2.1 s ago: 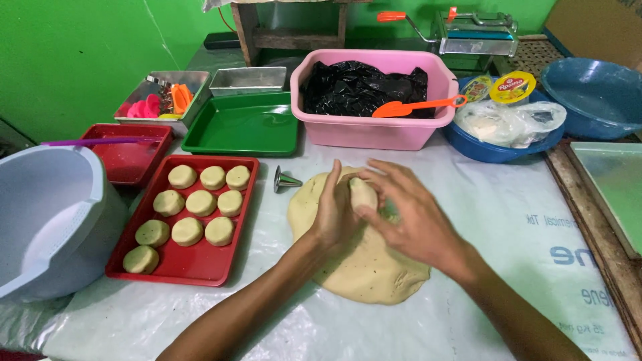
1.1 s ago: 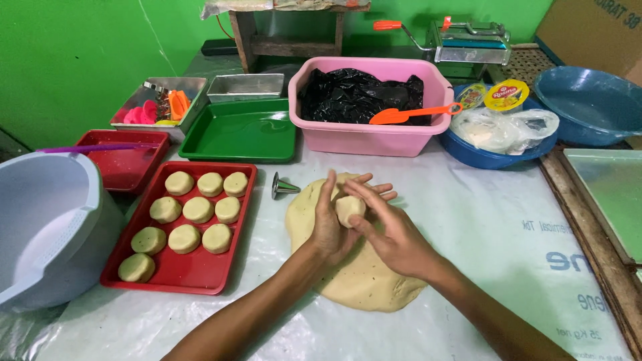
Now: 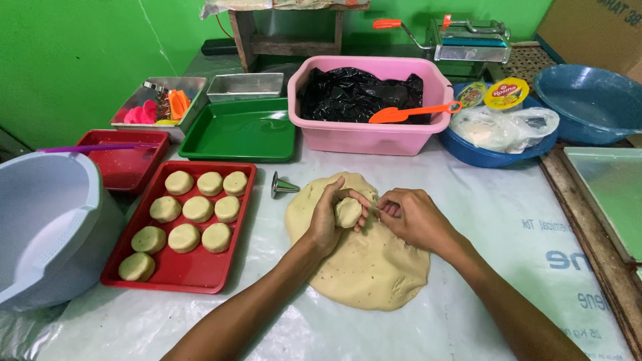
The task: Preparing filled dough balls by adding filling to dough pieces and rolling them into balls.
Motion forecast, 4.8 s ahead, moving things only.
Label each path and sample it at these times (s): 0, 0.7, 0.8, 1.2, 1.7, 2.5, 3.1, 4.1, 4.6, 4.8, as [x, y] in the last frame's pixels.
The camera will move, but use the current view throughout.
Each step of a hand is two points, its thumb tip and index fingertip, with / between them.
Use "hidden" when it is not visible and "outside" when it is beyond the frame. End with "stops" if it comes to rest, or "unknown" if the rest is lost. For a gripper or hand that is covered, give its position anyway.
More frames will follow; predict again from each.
small ball of dough: [348, 212] [357, 215] [360, 212] [360, 212] [360, 215] [367, 208] [374, 202] [343, 215] [346, 210] [349, 212]
left hand: [341, 176]/[368, 202] [366, 192]/[376, 195] [375, 202]/[378, 196] [366, 208]/[373, 193] [368, 210]/[376, 191] [366, 186]/[356, 221] [337, 168]/[388, 174] [327, 172]/[373, 176] [362, 207]/[366, 188] [365, 207]/[369, 193]
right hand: [383, 218]/[382, 214] [375, 211]/[368, 198] [377, 212]/[377, 194] [401, 189]/[399, 175] [402, 190]/[394, 177] [387, 196]/[383, 184] [371, 201]/[370, 195] [346, 232]/[337, 201] [355, 229]/[360, 178] [359, 219]/[362, 175]

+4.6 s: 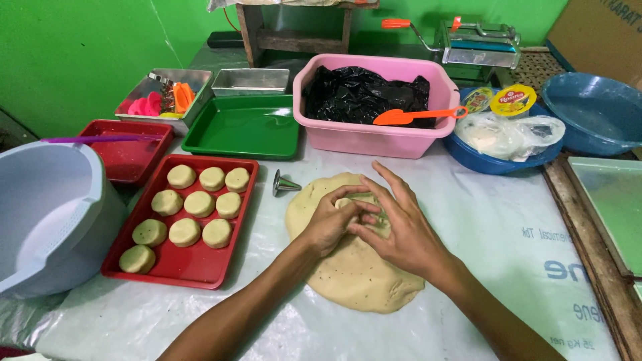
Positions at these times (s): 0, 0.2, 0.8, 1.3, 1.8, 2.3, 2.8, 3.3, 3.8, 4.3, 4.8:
small ball of dough: [347, 210] [350, 213] [346, 219] [354, 220] [354, 217] [354, 213] [354, 208] [380, 208] [399, 217] [396, 221] [393, 226]
left hand: [363, 207]/[367, 188] [366, 208]/[371, 193] [350, 186]/[354, 222] [360, 195]/[369, 210] [326, 174]/[392, 196] [322, 176]/[372, 168] [311, 155]/[341, 123] [353, 202]/[373, 149] [372, 234]/[393, 175] [427, 302]/[407, 191] [435, 315]/[407, 190]
right hand: [355, 230]/[362, 179] [360, 221]/[365, 176] [358, 226]/[357, 186] [356, 225]/[354, 186] [355, 219]/[354, 204] [322, 262]/[324, 211] [351, 226]/[371, 175] [400, 196]/[395, 161] [420, 186]/[420, 146] [436, 183]/[406, 149] [445, 189]/[403, 154]

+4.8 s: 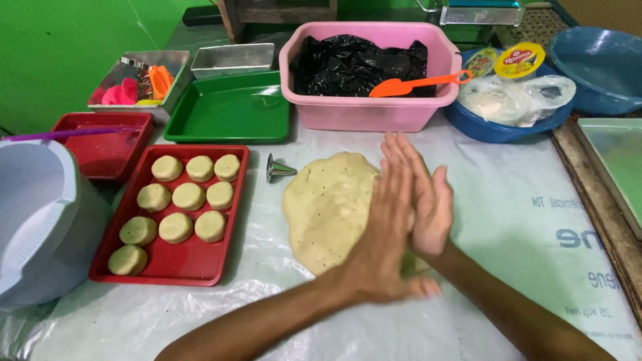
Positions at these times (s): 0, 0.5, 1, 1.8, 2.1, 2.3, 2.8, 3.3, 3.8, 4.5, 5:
small ball of dough: [392, 210] [389, 216] [380, 213] [378, 215] [377, 216] [402, 211] [364, 192] [374, 200] [378, 210] [377, 206] [376, 204]
left hand: [440, 303]/[404, 169] [389, 256]/[362, 147] [408, 225]/[362, 147] [415, 217]/[412, 167] [388, 224]/[359, 146] [416, 227]/[392, 176] [381, 200]/[360, 152] [390, 213]/[368, 155] [384, 213]/[373, 162] [382, 208]/[361, 158] [385, 220]/[368, 156]
right hand: [446, 166]/[399, 131] [428, 179]/[385, 129] [430, 174]/[390, 140] [403, 190]/[366, 175] [445, 183]/[380, 138] [481, 156]/[419, 121] [369, 216]/[359, 174] [365, 222]/[358, 183] [360, 225]/[355, 187] [358, 223]/[361, 198] [360, 224]/[356, 197]

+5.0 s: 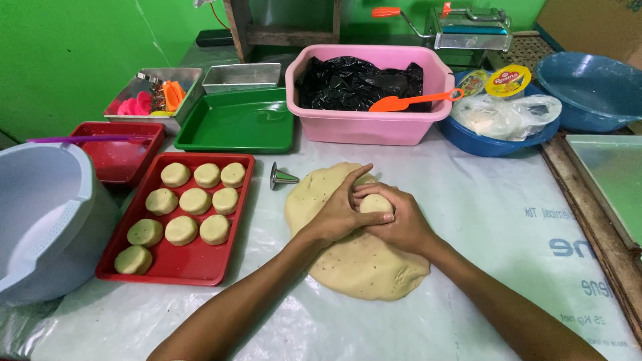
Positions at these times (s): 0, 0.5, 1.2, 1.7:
left hand: [384, 221]/[368, 163] [378, 203]/[366, 167] [385, 215]/[370, 167] [390, 221]/[382, 172]

